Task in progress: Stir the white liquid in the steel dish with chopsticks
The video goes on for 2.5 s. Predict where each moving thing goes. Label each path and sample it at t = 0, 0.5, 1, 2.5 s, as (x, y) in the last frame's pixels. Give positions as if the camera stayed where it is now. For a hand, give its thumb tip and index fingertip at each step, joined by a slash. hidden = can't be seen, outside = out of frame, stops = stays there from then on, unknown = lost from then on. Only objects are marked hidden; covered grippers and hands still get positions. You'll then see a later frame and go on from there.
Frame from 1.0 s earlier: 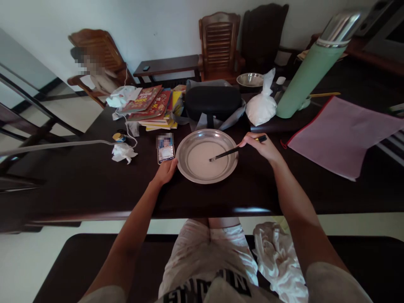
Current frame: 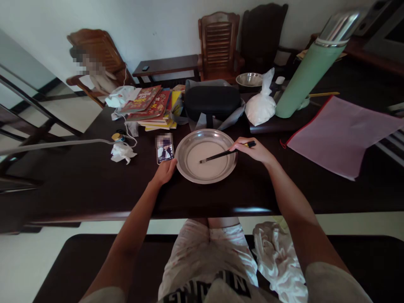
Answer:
pair of black chopsticks: (228, 152) (233, 148) stops
right hand: (235, 145)/(231, 151) (238, 141)/(234, 147) (242, 138)/(237, 147) (239, 140)/(235, 147)

